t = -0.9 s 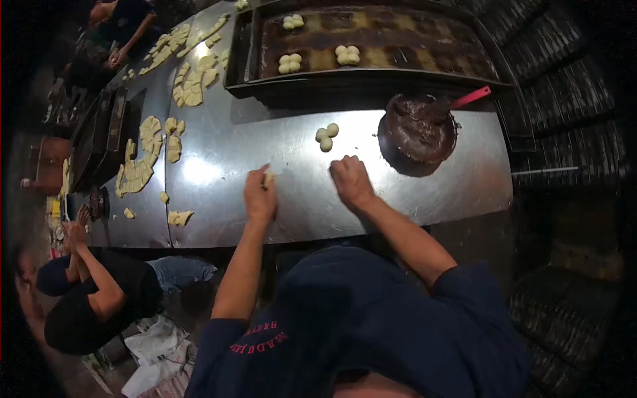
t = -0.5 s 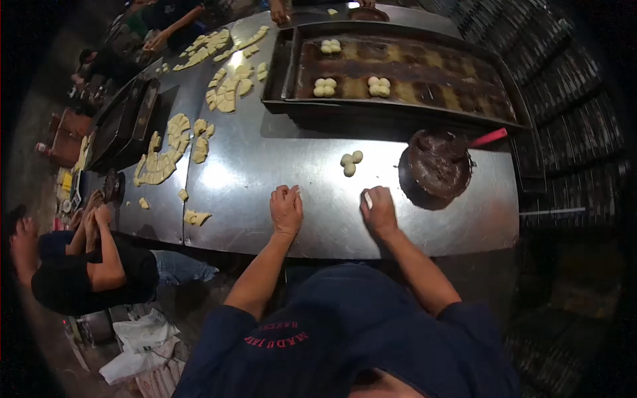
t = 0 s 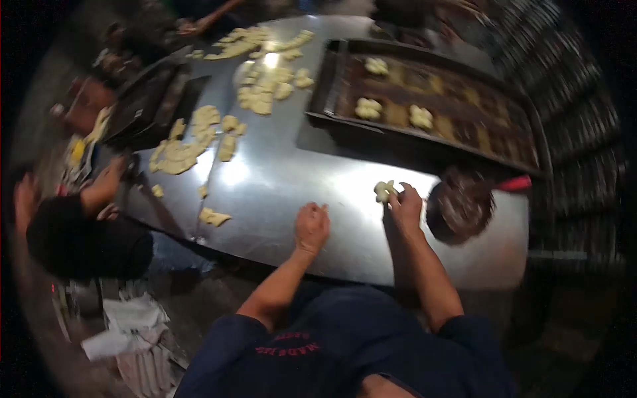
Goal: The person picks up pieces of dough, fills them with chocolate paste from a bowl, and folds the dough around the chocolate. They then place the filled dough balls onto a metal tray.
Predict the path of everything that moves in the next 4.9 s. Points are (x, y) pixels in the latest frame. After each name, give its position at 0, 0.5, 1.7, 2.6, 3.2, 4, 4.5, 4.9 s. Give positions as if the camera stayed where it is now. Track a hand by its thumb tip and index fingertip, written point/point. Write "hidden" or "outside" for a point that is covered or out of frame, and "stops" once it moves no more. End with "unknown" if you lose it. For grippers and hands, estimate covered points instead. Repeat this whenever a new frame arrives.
flat dough piece: (323, 212) (325, 211) hidden hidden hidden hidden (451, 209) (450, 214)
bunch of cut dough pieces: (258, 98) (258, 98) (271, 88) (321, 182) (346, 196) stops
left hand: (324, 213)/(325, 206) (323, 215)/(323, 206) (323, 225)/(325, 210) (317, 223)/(316, 217) (388, 230)/(386, 219) (423, 190)/(429, 203) (442, 188)/(445, 201) (438, 206)/(442, 203)
right hand: (393, 195)/(400, 187) (379, 211)/(379, 206) (250, 115)/(250, 92) (320, 199)/(321, 180) (401, 210)/(404, 214) (452, 209)/(449, 206) (469, 204)/(467, 203) (457, 222)/(465, 219)

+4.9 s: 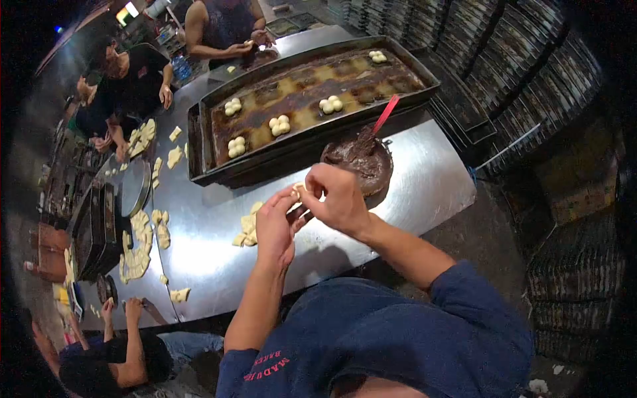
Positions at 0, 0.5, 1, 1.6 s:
flat dough piece: (299, 193) (272, 218) hidden hidden
small dough piece: hidden hidden (238, 238) (218, 271)
left hand: (287, 193)/(295, 188) (268, 205)/(282, 207) (240, 242)/(239, 231) (219, 273)/(216, 271)
right hand: (302, 196)/(309, 188) (283, 226)/(278, 221) (323, 244)/(314, 235) (301, 223)/(302, 223)

